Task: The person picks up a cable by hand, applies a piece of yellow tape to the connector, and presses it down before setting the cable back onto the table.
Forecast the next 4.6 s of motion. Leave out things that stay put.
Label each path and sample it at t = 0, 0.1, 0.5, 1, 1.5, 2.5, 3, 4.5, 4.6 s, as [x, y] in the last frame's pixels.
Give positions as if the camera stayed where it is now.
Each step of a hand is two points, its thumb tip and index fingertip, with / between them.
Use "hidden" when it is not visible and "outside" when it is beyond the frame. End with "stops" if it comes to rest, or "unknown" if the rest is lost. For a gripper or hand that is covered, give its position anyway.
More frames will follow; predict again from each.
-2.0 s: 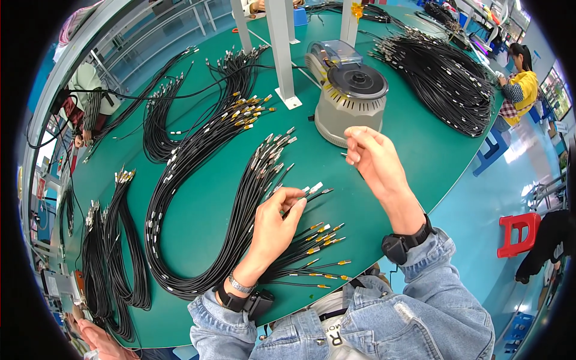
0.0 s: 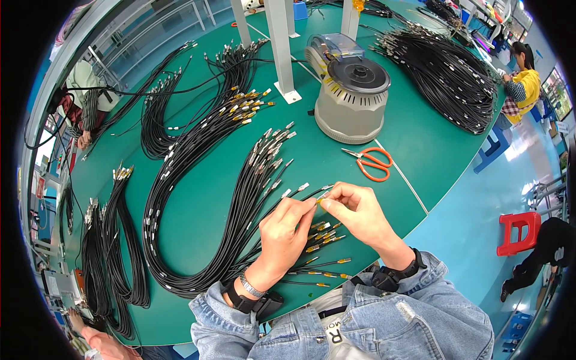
black cable with silver connector: [318, 199] [318, 199] [322, 197] [320, 197] [318, 199] [317, 207] [317, 211] [319, 205] [323, 210]
piece of yellow tape: [320, 201] [320, 201] [322, 200] [321, 203] [320, 204] [319, 206] [317, 212] [319, 206] [324, 210]
left hand: [312, 208]/[314, 202] [312, 209]/[313, 203] [313, 210]/[316, 199] [311, 208]/[316, 197] [312, 208]/[312, 199] [312, 211]/[310, 211] [310, 214]/[314, 226] [317, 211]/[318, 211] [316, 211]/[316, 209]
right hand: [323, 204]/[324, 205] [323, 203]/[324, 205] [325, 203]/[324, 204] [329, 208]/[323, 205] [324, 210]/[321, 210] [322, 212]/[323, 211] [318, 216]/[324, 210] [332, 183]/[326, 177] [333, 175]/[327, 169]

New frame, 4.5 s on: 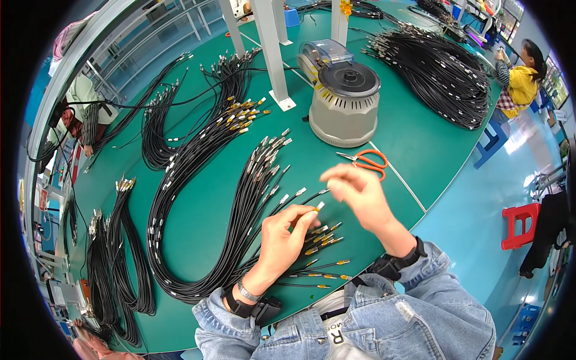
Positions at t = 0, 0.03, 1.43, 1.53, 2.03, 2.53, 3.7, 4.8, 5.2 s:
black cable with silver connector: [317, 209] [321, 213] [330, 229] [330, 229] hidden hidden hidden hidden hidden
black cable with silver connector: [319, 193] [319, 193] [326, 199] [329, 202] stops
piece of yellow tape: [317, 210] [322, 213] [328, 230] [328, 230] hidden hidden hidden hidden hidden
left hand: [315, 215]/[316, 215] [315, 214]/[315, 212] [322, 207]/[320, 202] [323, 208]/[320, 203] [321, 213]/[324, 201] [322, 214]/[328, 200] [324, 215]/[329, 200] [323, 217]/[330, 203] [321, 214]/[325, 201]
right hand: [328, 186]/[322, 181] [329, 178]/[323, 173] [341, 211]/[341, 216] [339, 212]/[340, 218] [337, 214]/[334, 217] [337, 212]/[338, 217] [337, 210]/[339, 216] [337, 212]/[339, 216] [336, 214]/[333, 210]

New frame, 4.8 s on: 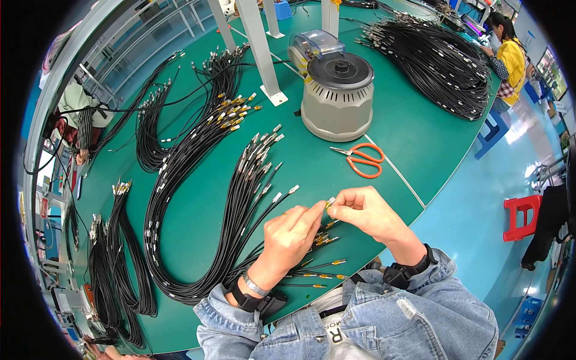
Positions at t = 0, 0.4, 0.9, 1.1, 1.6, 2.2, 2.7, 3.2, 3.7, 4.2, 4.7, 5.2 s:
black cable with silver connector: [327, 204] [323, 202] [320, 201] [318, 202] [319, 207] [319, 212] [314, 219] [319, 214] [330, 209] [337, 222] stops
piece of yellow tape: [328, 205] [324, 205] [322, 204] [321, 204] [320, 207] [320, 211] [314, 219] [319, 214] [331, 208] [338, 221] stops
piece of yellow tape: hidden hidden hidden hidden hidden hidden hidden hidden hidden hidden [297, 78] [347, 48]
left hand: [315, 216]/[322, 202] [313, 213]/[316, 200] [312, 211]/[314, 200] [313, 211]/[310, 206] [313, 212]/[312, 213] [312, 214]/[319, 229] [302, 216]/[312, 236] [312, 212]/[325, 226] [318, 217]/[314, 207] [277, 213]/[272, 210] stops
right hand: [329, 211]/[332, 215] [328, 213]/[326, 209] [326, 214]/[326, 213] [326, 214]/[327, 214] [324, 213]/[325, 213] [322, 216]/[324, 213] [318, 218]/[313, 215] [324, 211]/[321, 212] [337, 203]/[333, 202] [317, 92]/[312, 95] [306, 79]/[299, 81] [339, 71]/[345, 60]

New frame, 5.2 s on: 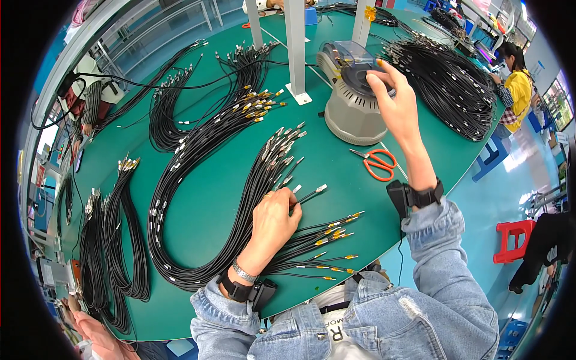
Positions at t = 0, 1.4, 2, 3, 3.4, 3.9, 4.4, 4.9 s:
black cable with silver connector: [315, 192] [315, 204] [314, 200] [321, 201] stops
piece of yellow tape: [379, 62] hidden hidden [320, 203] stops
left hand: [296, 205]/[290, 203] [313, 213]/[308, 212] [312, 207]/[310, 200] [314, 210]/[314, 201] stops
right hand: [370, 81]/[375, 72] [319, 234]/[321, 214] [328, 218]/[327, 214] [322, 209]/[323, 212] [323, 209]/[323, 211] unknown

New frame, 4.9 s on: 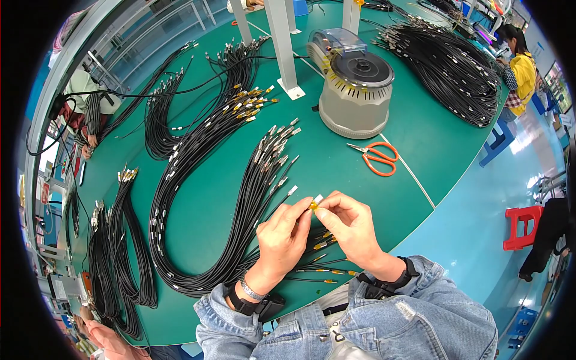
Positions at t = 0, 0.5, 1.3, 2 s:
left hand: [307, 211]/[309, 200] [311, 213]/[308, 204] [307, 210]/[303, 202] [304, 212]/[299, 209]

